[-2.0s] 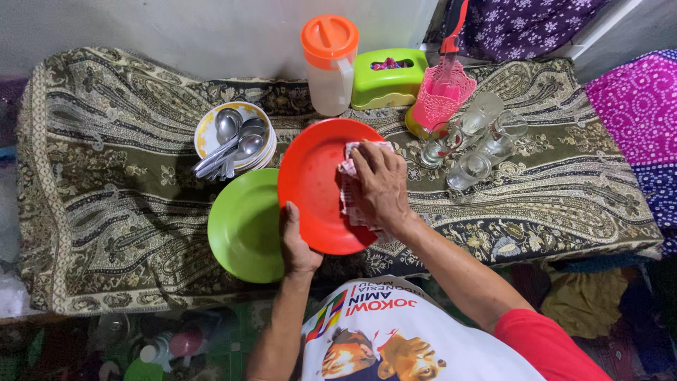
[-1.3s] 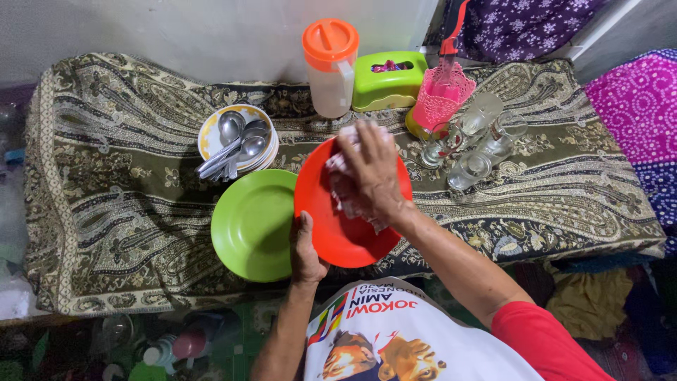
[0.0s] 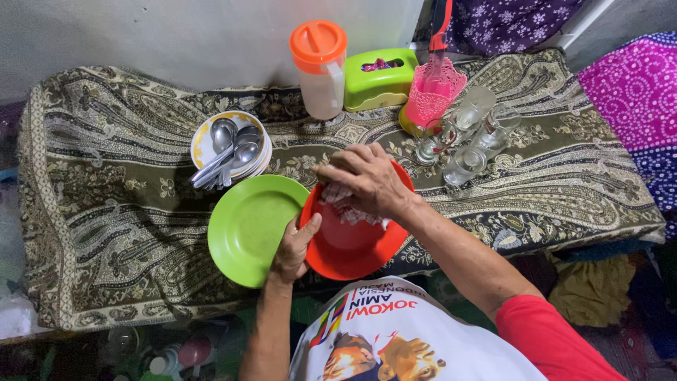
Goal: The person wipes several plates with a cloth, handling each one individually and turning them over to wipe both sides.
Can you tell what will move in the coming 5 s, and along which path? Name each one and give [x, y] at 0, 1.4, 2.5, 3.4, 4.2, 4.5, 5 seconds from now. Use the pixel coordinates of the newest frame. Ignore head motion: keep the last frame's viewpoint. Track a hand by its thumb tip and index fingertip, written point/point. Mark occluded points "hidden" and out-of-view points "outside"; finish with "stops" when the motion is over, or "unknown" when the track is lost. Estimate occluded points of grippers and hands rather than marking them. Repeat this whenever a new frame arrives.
red plate: [355, 219] [346, 198] [295, 206] [209, 243] [308, 204] [388, 189] [512, 197]
red and white checkered cloth: [349, 201] [344, 175] [332, 195] [304, 223] [264, 235] [248, 239] [248, 239]
left hand: [315, 218]/[323, 198] [295, 213]/[306, 201] [245, 240]/[252, 215] [157, 310]/[166, 269] [254, 235]/[255, 214] [340, 201]/[341, 187] [490, 197]/[476, 172]
right hand: [343, 198]/[318, 168] [330, 171]/[346, 128] [326, 195]/[322, 162] [286, 194]/[282, 179] [372, 186]/[366, 171] [454, 184]/[450, 169] [573, 223]/[571, 210]

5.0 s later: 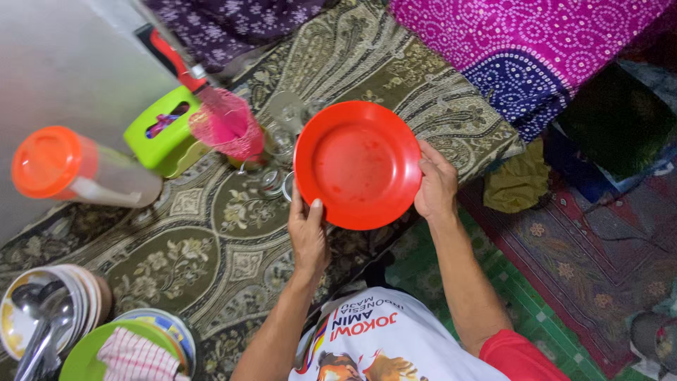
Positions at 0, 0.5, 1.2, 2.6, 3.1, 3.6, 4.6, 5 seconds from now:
red plate: [358, 165] [400, 119] [381, 93] [361, 64] stops
left hand: [319, 200]/[299, 174] [367, 141]/[351, 127] [356, 120]/[340, 108] [347, 112]/[350, 109] [305, 149]/[320, 142] [205, 280]/[207, 262] outside outside
right hand: [422, 159]/[419, 142] [451, 125]/[452, 112] [425, 95]/[425, 83] [437, 80]/[415, 96] [391, 97]/[361, 106] [205, 253]/[199, 250] [136, 341]/[141, 311] [142, 334]/[143, 310]

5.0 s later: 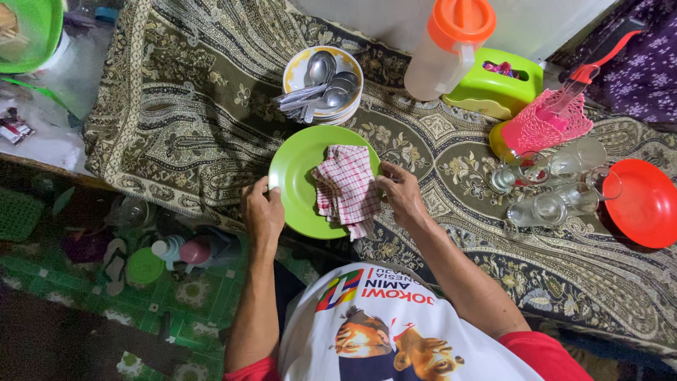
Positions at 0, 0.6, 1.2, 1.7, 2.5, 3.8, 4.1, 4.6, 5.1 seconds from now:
red and white checkered cloth: [347, 188] [347, 188] [347, 188] [347, 188] [347, 188] [371, 185] [407, 153] [410, 175] [417, 177]
green plate: [324, 181] [324, 181] [324, 181] [324, 181] [327, 179] [394, 180] [415, 189] [421, 206] [428, 211]
left hand: [276, 188]/[267, 178] [279, 188]/[268, 178] [280, 190]/[268, 178] [280, 190]/[267, 178] [285, 186]/[271, 172] [354, 190]/[360, 170] [375, 203]/[379, 183] [389, 214]/[391, 193] [400, 220]/[407, 209]
right hand: [378, 178]/[381, 164] [381, 181]/[383, 164] [382, 180]/[382, 165] [381, 181]/[384, 164] [385, 178]/[386, 162] [365, 209]/[368, 171] [394, 165]/[419, 123] [402, 185]/[427, 152] [414, 187]/[437, 158]

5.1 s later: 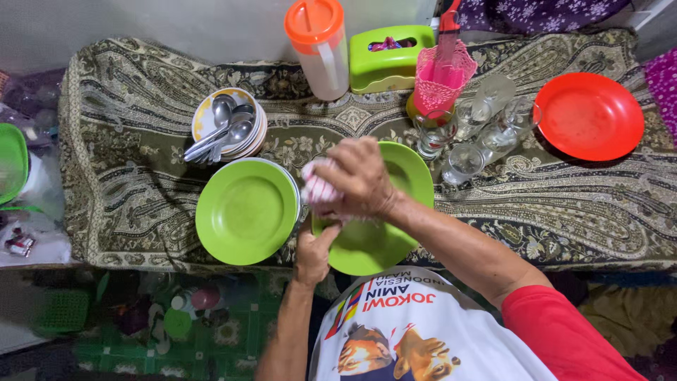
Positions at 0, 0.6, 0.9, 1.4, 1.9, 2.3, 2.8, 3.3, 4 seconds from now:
red and white checkered cloth: [324, 187] [329, 194] [348, 169] [345, 166] [358, 152] [331, 199] [353, 180] [362, 174] [361, 157]
green plate: [372, 208] [376, 215] [373, 206] [372, 204] [357, 193] [349, 183] [358, 192] [332, 192] [333, 182]
left hand: [338, 228]/[342, 216] [342, 229]/[348, 216] [339, 225]/[339, 210] [337, 225]/[339, 209] [319, 214]/[321, 197] [292, 207]/[307, 187] [301, 211]/[312, 191] [276, 211]/[293, 189] [287, 211]/[295, 192]
right hand: [313, 199]/[318, 168] [320, 206]/[323, 176] [336, 164]/[343, 135] [335, 164]/[340, 131] [356, 150]/[364, 111] [313, 212]/[321, 166] [339, 196]/[339, 152] [353, 194]/[352, 156] [346, 172]/[357, 134]

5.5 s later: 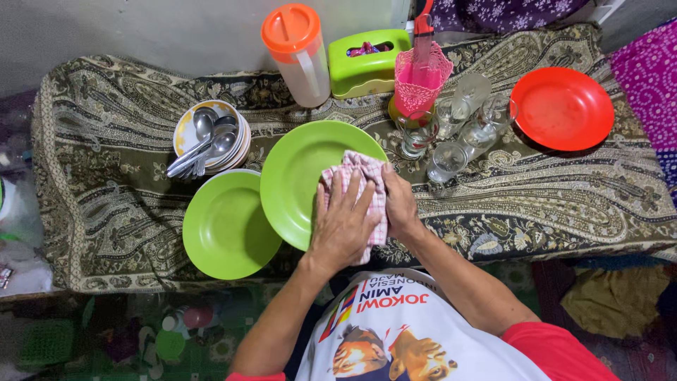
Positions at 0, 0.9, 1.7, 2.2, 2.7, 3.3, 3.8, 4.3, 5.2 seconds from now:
red and white checkered cloth: [355, 197] [364, 180] [362, 163] [312, 176] [335, 202] [359, 188] [340, 169] [358, 181] [367, 183]
green plate: [325, 186] [337, 181] [335, 185] [358, 169] [354, 169] [348, 181] [335, 188] [333, 187] [338, 184]
left hand: [378, 218]/[369, 184] [377, 210]/[374, 175] [386, 196]/[386, 159] [343, 197]/[329, 163] [367, 227]/[362, 200] [382, 223]/[379, 187] [366, 197]/[355, 161] [383, 215]/[383, 179] [391, 215]/[390, 179]
right hand: [390, 166]/[366, 167] [400, 165]/[378, 166] [399, 168]/[376, 171] [418, 160]/[391, 164] [418, 158]/[393, 166] [411, 168]/[389, 171] [395, 169]/[374, 176] [399, 169]/[376, 172] [415, 163]/[383, 169]

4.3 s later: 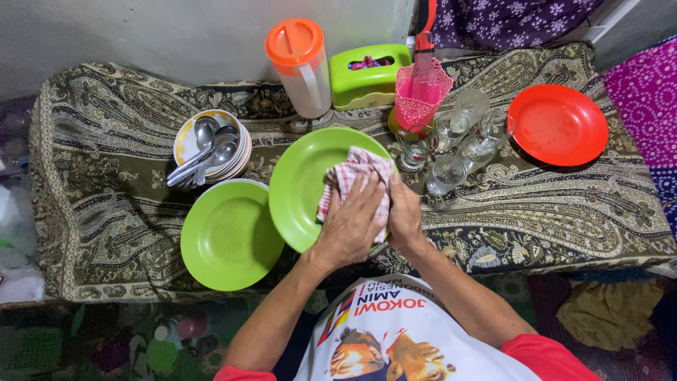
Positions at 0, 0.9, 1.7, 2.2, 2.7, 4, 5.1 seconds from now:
red and white checkered cloth: [358, 188] [367, 190] [329, 197] [313, 174] [331, 191] [371, 197] [345, 165]
green plate: [332, 194] [338, 190] [351, 180] [345, 190] [351, 186] [359, 180] [347, 197]
left hand: [382, 222]/[382, 186] [390, 222]/[390, 187] [354, 224]/[347, 186] [339, 199]/[332, 164] [359, 220]/[363, 190] [390, 233]/[395, 200] [371, 192]/[366, 158]
right hand: [398, 177]/[376, 179] [414, 171]/[383, 176] [414, 167]/[389, 168] [402, 174]/[383, 181] [413, 169]/[388, 174] [428, 170]/[402, 167] [415, 179]/[390, 183]

